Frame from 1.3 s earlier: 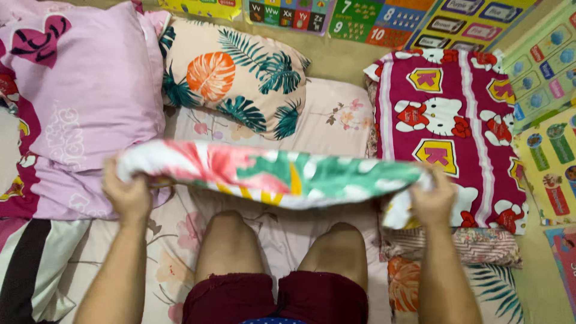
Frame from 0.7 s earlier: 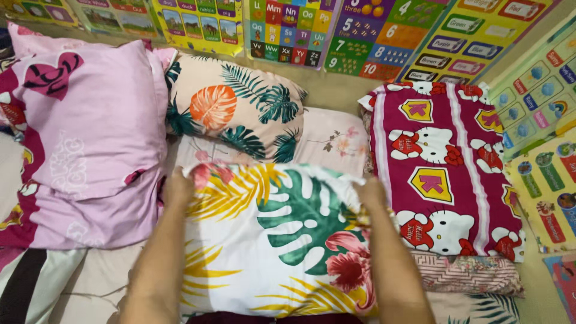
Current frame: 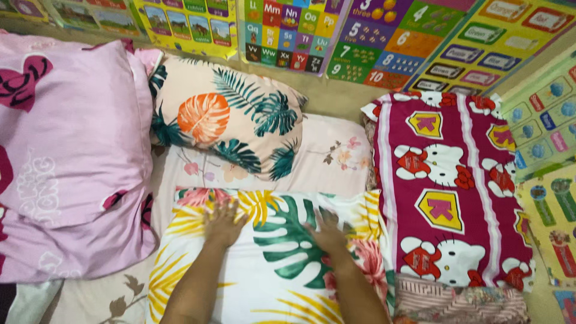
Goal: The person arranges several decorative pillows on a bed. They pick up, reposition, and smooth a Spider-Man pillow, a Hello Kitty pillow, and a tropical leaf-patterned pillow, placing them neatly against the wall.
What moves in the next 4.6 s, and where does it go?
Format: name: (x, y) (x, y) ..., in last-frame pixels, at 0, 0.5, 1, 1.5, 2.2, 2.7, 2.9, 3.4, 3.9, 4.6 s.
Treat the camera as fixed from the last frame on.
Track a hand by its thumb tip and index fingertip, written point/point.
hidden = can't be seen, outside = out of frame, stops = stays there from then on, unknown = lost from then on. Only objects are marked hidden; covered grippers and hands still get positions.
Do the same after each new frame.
white tropical leaf-patterned pillow: (272, 263) (269, 261) (271, 269) (273, 275) (264, 267) (314, 167) (382, 136) (485, 148) (465, 161) (461, 150)
left hand: (247, 217)/(235, 199) (258, 233)/(256, 216) (216, 241)/(204, 225) (223, 270)/(207, 244) (193, 235)/(196, 242) (246, 93)/(241, 95) (329, 42)/(318, 62) (539, 44)/(519, 43) (428, 98)/(402, 91) (411, 90)/(396, 94)
right hand: (305, 226)/(316, 209) (278, 231)/(288, 212) (324, 243)/(339, 228) (300, 292)/(311, 262) (333, 224)/(334, 227) (425, 180)/(410, 182) (508, 176)/(482, 175) (547, 246)/(515, 251) (544, 241)/(513, 239) (516, 108)/(540, 103)

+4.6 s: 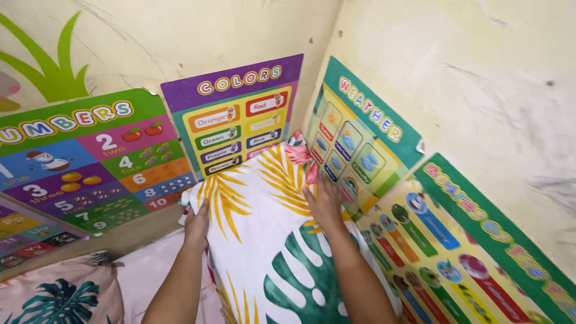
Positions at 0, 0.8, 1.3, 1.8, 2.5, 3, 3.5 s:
white tropical leaf-patterned pillow: (281, 248) (276, 237) (276, 239) (277, 235) (279, 245) (284, 251) (292, 280)
left hand: (207, 201)/(203, 199) (201, 195)/(199, 196) (252, 190)/(236, 172) (252, 192)/(233, 176) (268, 231)/(255, 211) (300, 287)/(288, 257) outside/(312, 313)
right hand: (303, 189)/(319, 172) (295, 162)/(303, 157) (257, 178)/(259, 159) (281, 170)/(288, 152) (291, 221)/(296, 200) (333, 257)/(342, 235) (324, 316)/(335, 286)

